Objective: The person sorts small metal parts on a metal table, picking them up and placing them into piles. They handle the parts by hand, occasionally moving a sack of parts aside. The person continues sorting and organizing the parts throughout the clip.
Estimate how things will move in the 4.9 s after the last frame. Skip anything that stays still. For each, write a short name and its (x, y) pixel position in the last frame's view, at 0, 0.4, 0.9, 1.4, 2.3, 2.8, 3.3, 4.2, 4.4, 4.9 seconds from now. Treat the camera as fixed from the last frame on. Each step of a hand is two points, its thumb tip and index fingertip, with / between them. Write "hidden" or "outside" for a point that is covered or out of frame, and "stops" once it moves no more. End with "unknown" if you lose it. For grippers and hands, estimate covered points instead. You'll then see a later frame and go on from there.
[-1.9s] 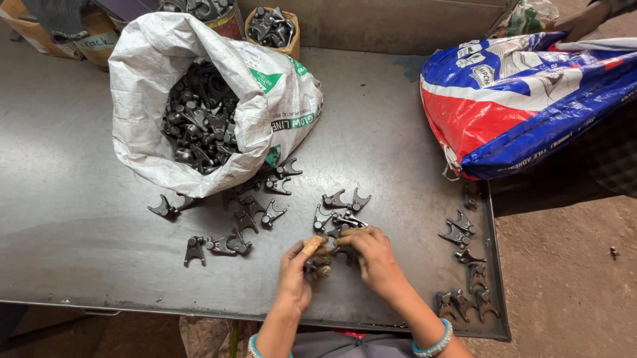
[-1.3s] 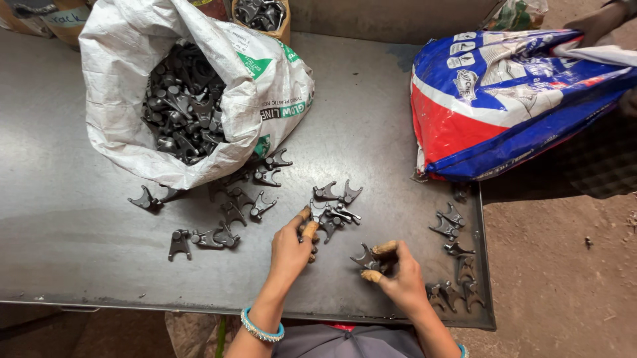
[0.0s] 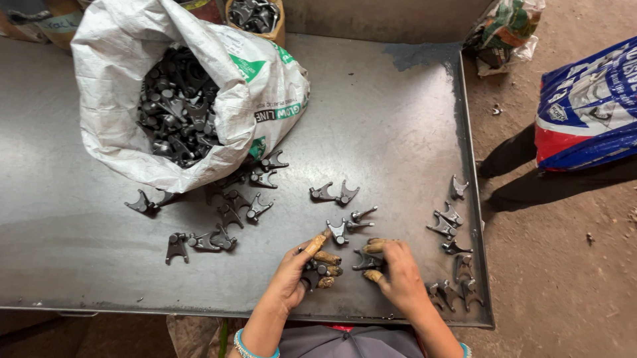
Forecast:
handful of metal forks: (315, 272) (326, 274) (309, 261) (321, 266) (332, 270) (246, 229) hidden hidden hidden hidden
small metal fork: (357, 225) (357, 225) (362, 237) (383, 241) (351, 247) (412, 236) (537, 246) hidden hidden hidden
small metal fork: (362, 213) (362, 213) (362, 213) (362, 213) (362, 213) (362, 213) (362, 213) (370, 230) (380, 235) (337, 239)
small metal fork: (321, 193) (321, 193) (321, 193) (321, 193) (321, 193) (321, 193) (321, 193) (326, 187) (326, 209) (320, 243)
left hand: (315, 245)/(326, 239) (325, 244)/(343, 244) (295, 237)/(313, 243) (311, 237)/(332, 242) (322, 238)/(334, 247) (218, 207)/(238, 202) unknown
right hand: (371, 274)/(373, 252) (376, 251)/(371, 242) (358, 252)/(363, 242) (399, 241)/(385, 233) (347, 254)/(352, 236) (424, 243)/(434, 233) (522, 228)/(538, 225) (366, 238)/(375, 224) (391, 237)/(385, 224) (341, 233)/(336, 221)

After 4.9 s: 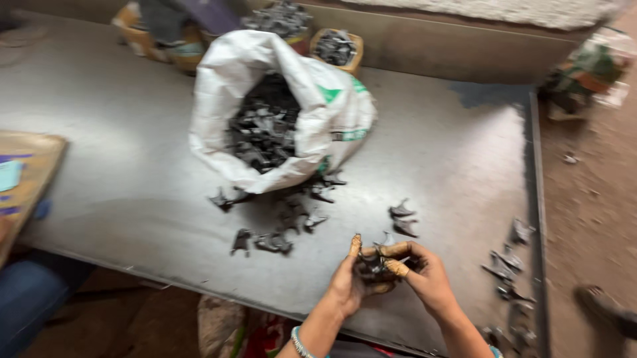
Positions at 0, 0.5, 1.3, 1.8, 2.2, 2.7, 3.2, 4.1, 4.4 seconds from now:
pile of metal forks: (289, 219) (290, 213) (322, 206) (347, 219) (364, 220) (376, 217) (389, 214) (330, 255) (333, 268)
left hand: (356, 246)/(374, 251) (204, 197)/(193, 170) (232, 143)/(234, 131) (309, 218)/(324, 209) (229, 186)/(230, 168) (186, 88)/(183, 62) (221, 129)/(230, 117) (332, 199)/(328, 181) (269, 246)/(253, 215)
right hand: (393, 259)/(388, 247) (273, 224)/(262, 199) (307, 210)/(305, 176) (339, 229)/(339, 193) (366, 213)/(365, 181) (374, 131)/(374, 124) (410, 145)/(407, 137) (358, 228)/(369, 203) (383, 285)/(388, 246)

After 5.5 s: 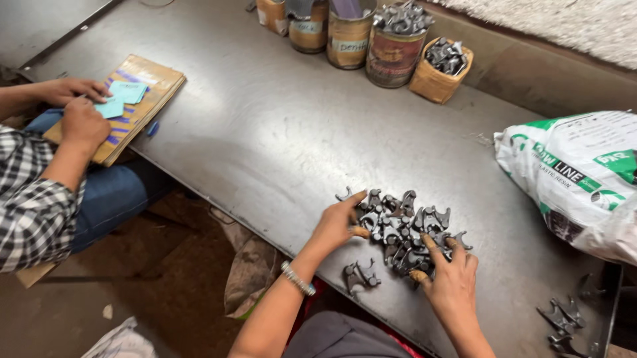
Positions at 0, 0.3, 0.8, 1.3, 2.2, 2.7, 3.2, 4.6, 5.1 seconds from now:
white sack with lime green trim: hidden hidden hidden hidden hidden (181, 316) (238, 100) (476, 121) (496, 195)
left hand: (362, 233)/(359, 197) (292, 206)/(285, 195) (203, 221)/(194, 218) (140, 104)/(151, 103) (141, 142)/(140, 143) (171, 295)/(177, 292) (192, 219)/(181, 209) (427, 103)/(418, 91) (424, 146)/(421, 168)
right hand: (412, 276)/(420, 238) (357, 289)/(338, 275) (343, 229)/(337, 193) (382, 222)/(375, 199) (376, 223)/(371, 198) (357, 212)/(350, 183) (416, 277)/(423, 246) (538, 169)/(559, 156) outside/(625, 198)

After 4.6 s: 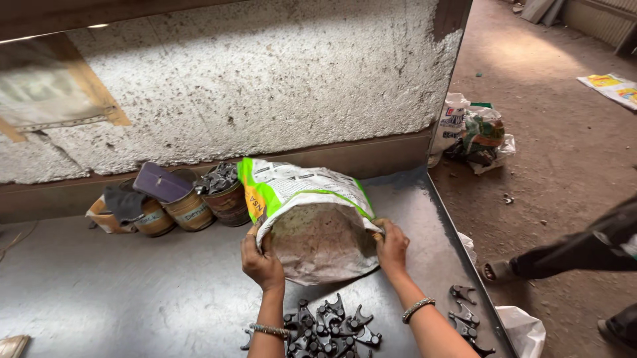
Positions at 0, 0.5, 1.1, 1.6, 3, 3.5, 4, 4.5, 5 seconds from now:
white sack with lime green trim: (311, 221) (364, 261) (381, 225) (375, 215) (361, 216) (364, 217) (362, 209) stops
small metal fork: hidden hidden hidden hidden outside outside outside outside (571, 316)
left hand: (267, 231)/(256, 225) (293, 258)/(304, 274) (313, 233)/(312, 238) (350, 198)/(340, 174) (312, 238)/(289, 205) (313, 240)/(293, 210) (313, 241)/(294, 212) (307, 240)/(293, 210) (304, 240)/(289, 210)
right hand: (374, 225)/(377, 210) (446, 212)/(430, 213) (440, 175)/(438, 182) (377, 243)/(384, 235) outside outside outside outside (562, 315)/(580, 315)

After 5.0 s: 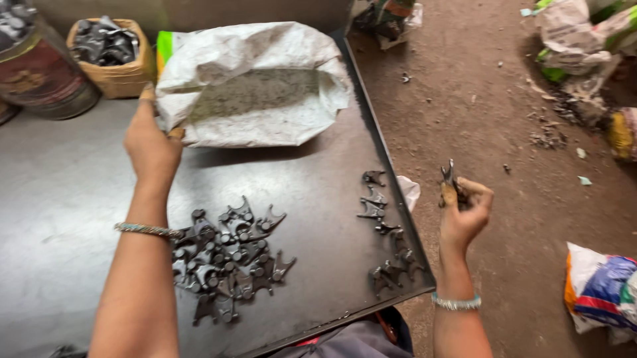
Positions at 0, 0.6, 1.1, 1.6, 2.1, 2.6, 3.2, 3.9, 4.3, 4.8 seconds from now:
pile of metal forks: (227, 261) (227, 261) (227, 261) (227, 261) (227, 261) (227, 261) (234, 242) (236, 231) stops
small metal fork: (282, 266) (282, 266) (305, 265) (307, 269) (273, 78) hidden hidden hidden hidden hidden
small metal fork: (70, 356) (70, 356) (70, 356) (70, 356) (71, 353) (161, 305) hidden hidden hidden hidden
small metal fork: hidden hidden hidden hidden (261, 274) (302, 279) (428, 187) hidden hidden hidden
small metal fork: hidden hidden hidden hidden hidden hidden (286, 263) (310, 277) (426, 203) hidden
left hand: (182, 127)/(148, 83) (191, 129)/(149, 79) (193, 136)/(142, 91) (180, 180)/(122, 136) outside/(55, 320) (207, 323)/(165, 283) (261, 277)/(213, 241) (245, 288)/(198, 245) (271, 272)/(242, 246) (284, 272)/(258, 240)
right hand: (444, 182)/(457, 181) (298, 275)/(289, 253) (301, 277)/(301, 255) (307, 260)/(298, 254) (272, 266)/(256, 255) (307, 295)/(297, 272) (415, 189)/(425, 180) (314, 290)/(310, 268) (416, 207)/(429, 202) (305, 231)/(307, 205)

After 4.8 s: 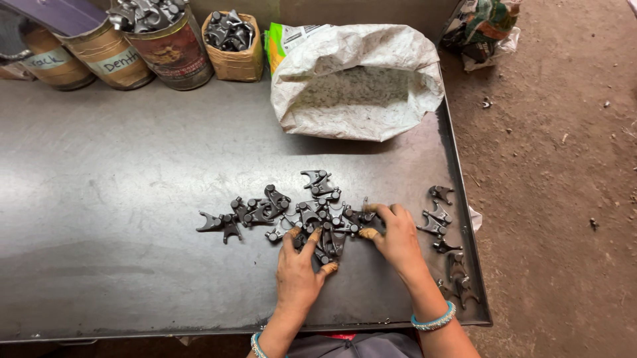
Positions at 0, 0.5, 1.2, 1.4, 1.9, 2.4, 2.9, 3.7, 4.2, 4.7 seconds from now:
small metal fork: (367, 214) (389, 247) (521, 324) (472, 341) hidden hidden hidden hidden hidden hidden
small metal fork: hidden hidden hidden (342, 268) (340, 268) (345, 261) (359, 274) (523, 239) hidden hidden
small metal fork: hidden (357, 219) (357, 219) (357, 219) (357, 219) (357, 219) (357, 219) (355, 216) (364, 221) (372, 254)
left hand: (334, 267)/(316, 230) (330, 268)/(314, 231) (343, 269)/(337, 253) (352, 285)/(339, 269) (296, 250)/(291, 244) (308, 256)/(301, 242) (336, 273)/(336, 265) (357, 258)/(356, 223) (346, 251)/(351, 237) (343, 264)/(340, 246)
right hand: (362, 234)/(368, 208) (383, 258)/(396, 245) (501, 317)/(506, 310) (456, 327)/(467, 325) (501, 273)/(511, 275) (347, 275)/(356, 251) (364, 283)/(376, 257) (508, 232)/(522, 229) (368, 231)/(372, 207) (387, 257)/(389, 234)

